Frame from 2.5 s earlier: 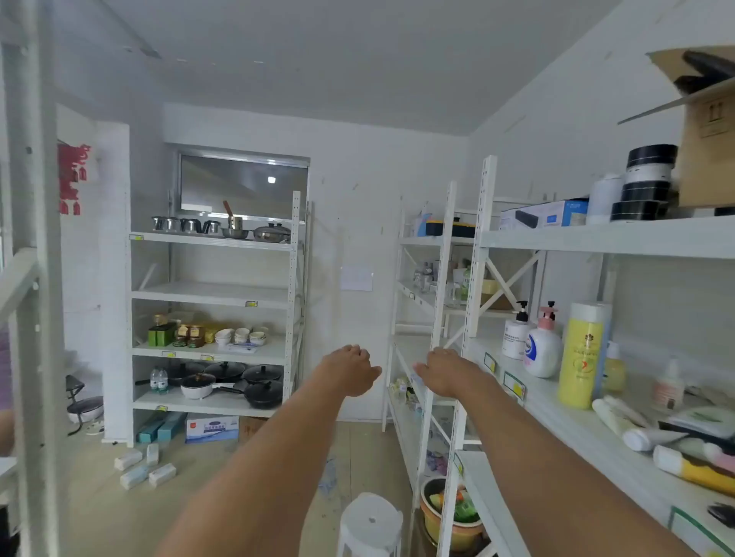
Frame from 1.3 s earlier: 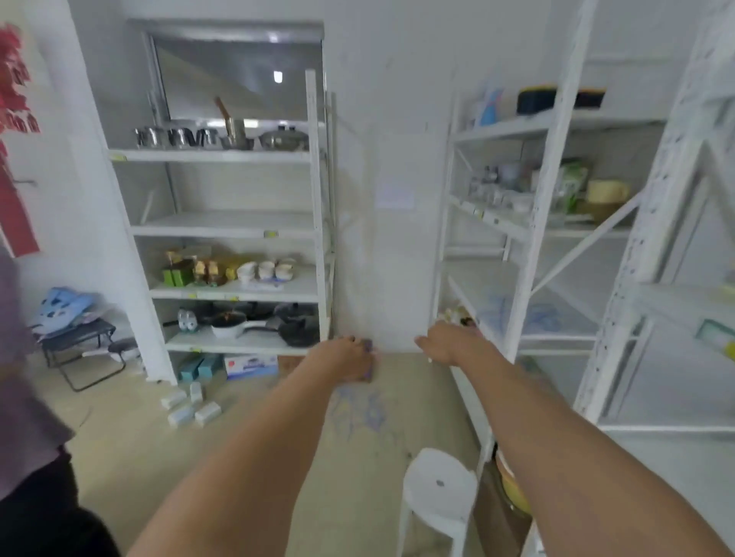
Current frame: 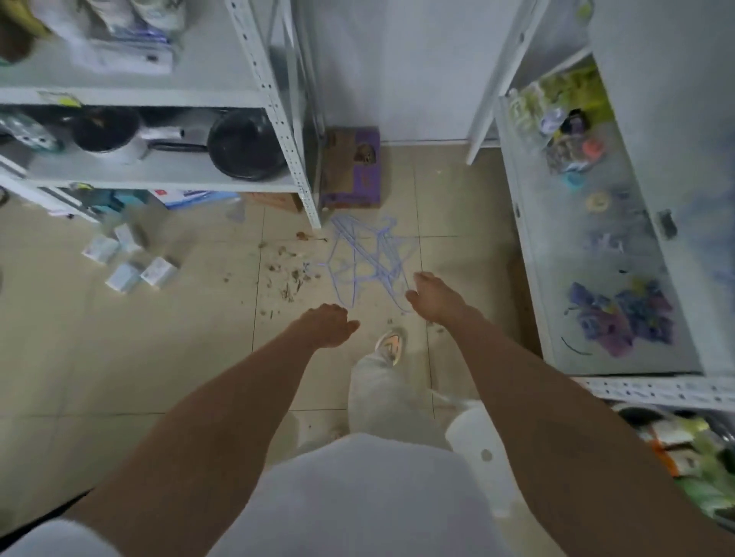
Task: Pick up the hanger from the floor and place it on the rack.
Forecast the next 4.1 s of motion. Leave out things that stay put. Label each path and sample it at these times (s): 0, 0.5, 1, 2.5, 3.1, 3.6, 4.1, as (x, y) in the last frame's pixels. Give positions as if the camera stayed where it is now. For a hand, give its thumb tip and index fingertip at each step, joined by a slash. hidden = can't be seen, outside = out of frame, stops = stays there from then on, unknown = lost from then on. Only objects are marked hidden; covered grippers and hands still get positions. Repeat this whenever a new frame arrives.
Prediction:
light blue plastic hanger: (388, 258) (388, 258) (388, 258) (390, 256) (347, 246) (316, 240) (337, 204)
light blue plastic hanger: (342, 264) (342, 264) (342, 264) (342, 264) (342, 264) (342, 265) (378, 254)
left hand: (356, 320)/(340, 312) (368, 243)/(356, 243) (358, 266)/(353, 265) (376, 265)/(377, 271) (352, 251)/(359, 249) (317, 240)/(323, 238) (335, 189)/(338, 186)
right hand: (410, 289)/(417, 278) (398, 214)/(404, 224) (392, 241)/(396, 247) (390, 259)/(386, 262) (384, 259)/(381, 263) (329, 271)/(331, 272) (386, 238)/(388, 245)

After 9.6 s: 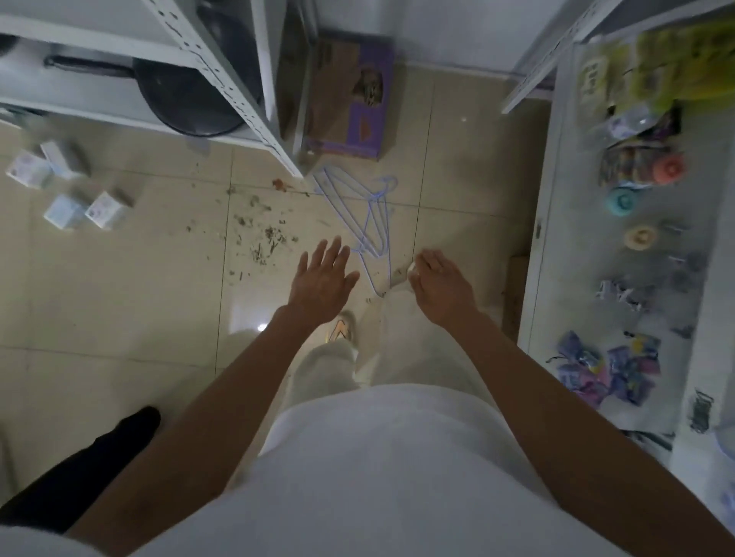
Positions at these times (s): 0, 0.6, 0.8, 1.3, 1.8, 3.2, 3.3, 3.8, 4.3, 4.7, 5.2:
light blue plastic hanger: (354, 210) (354, 210) (351, 207) (341, 216) (333, 203) (375, 195) (373, 213) (433, 393) (707, 397) outside outside
light blue plastic hanger: (361, 206) (361, 206) (361, 200) (350, 207) (343, 205) (420, 294) (427, 325) (531, 488) outside outside outside
left hand: (355, 272)/(344, 245) (369, 230)/(366, 231) (360, 224)/(355, 228) (344, 232)/(340, 237) (337, 195)/(339, 201) (367, 179)/(377, 195) (379, 203)/(393, 218) (478, 348)/(488, 367) outside outside outside
right hand: (417, 270)/(422, 261) (392, 216)/(396, 217) (378, 215)/(382, 217) (357, 226)/(356, 229) (359, 220)/(367, 225) (435, 305)/(421, 309) (442, 326)/(423, 339) (520, 498)/(513, 498) outside outside outside

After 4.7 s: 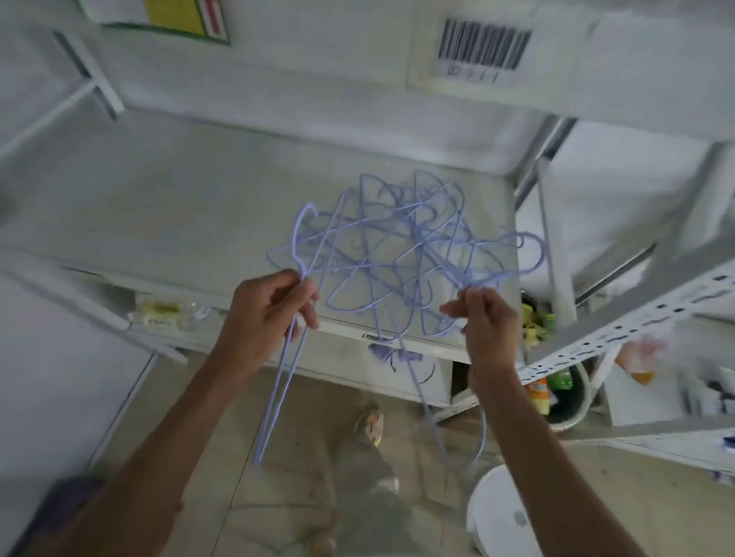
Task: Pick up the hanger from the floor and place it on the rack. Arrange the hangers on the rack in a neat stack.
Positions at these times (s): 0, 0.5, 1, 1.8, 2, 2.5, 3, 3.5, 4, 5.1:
light blue plastic hanger: (299, 322) (346, 207) (349, 243) hidden hidden hidden hidden hidden hidden hidden
light blue plastic hanger: (442, 316) (439, 255) (439, 262) hidden hidden hidden hidden hidden hidden hidden
light blue plastic hanger: (291, 513) (291, 513) (291, 513) (291, 513) (291, 513) (291, 513) (302, 517) (299, 535) (288, 486) (412, 261)
left hand: (309, 276)/(314, 299) (366, 183)/(361, 201) (391, 267)/(392, 249) outside outside outside outside outside outside (365, 289)/(367, 289)
right hand: (474, 291)/(454, 300) (464, 235)/(451, 246) (484, 340)/(481, 325) (294, 524)/(285, 504) outside outside (298, 556)/(301, 544) outside (259, 539)/(263, 553) (447, 224)/(433, 233)

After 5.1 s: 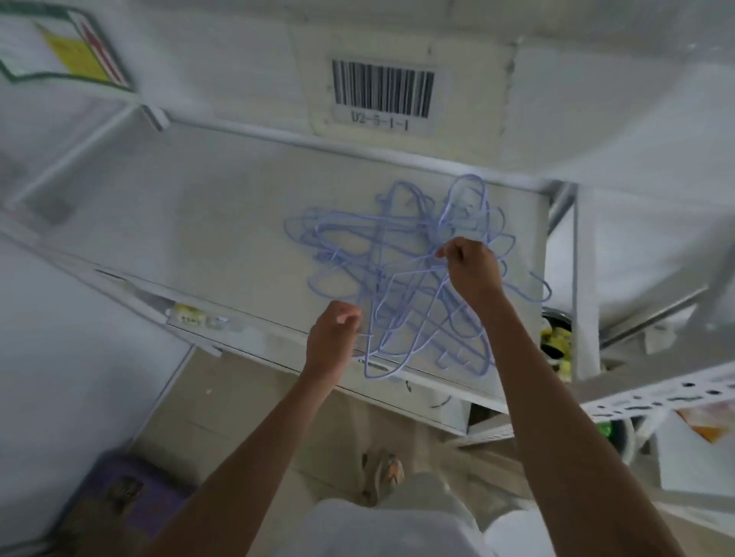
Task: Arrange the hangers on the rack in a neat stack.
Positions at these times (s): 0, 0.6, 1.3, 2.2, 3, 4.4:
light blue plastic hanger: (425, 281) (419, 286) (295, 324) (220, 311) (216, 302) (183, 268)
left hand: (357, 315)/(360, 315) (380, 321)/(384, 313) (268, 264)/(288, 274) (218, 266)/(191, 266) (214, 266)/(184, 266) (157, 223)/(151, 247)
right hand: (453, 248)/(439, 257) (415, 282)/(415, 288) (270, 307)/(271, 320) (319, 274)/(338, 292) (340, 278)/(326, 289) (382, 257)/(376, 270)

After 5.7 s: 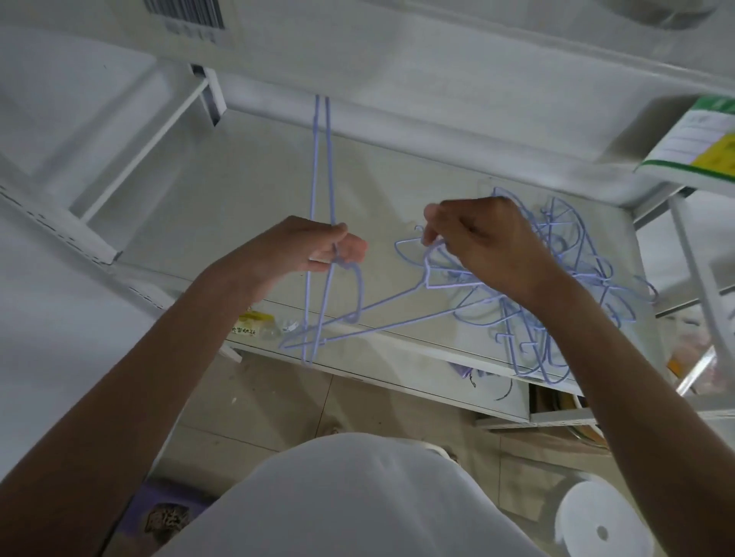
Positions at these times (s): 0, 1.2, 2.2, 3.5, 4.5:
light blue plastic hanger: (319, 241) (200, 241) (404, 293) (494, 290) (624, 412)
light blue plastic hanger: (419, 301) (466, 334) (419, 305) (501, 299) (629, 416)
left hand: (344, 226)/(365, 247) (228, 174)/(244, 190) (403, 230)/(449, 265) (516, 230)/(568, 246) (565, 324)/(558, 312)
right hand: (428, 208)/(431, 243) (540, 204)/(491, 236) (462, 274)/(443, 257) (535, 325)/(493, 323) (614, 402)/(612, 431)

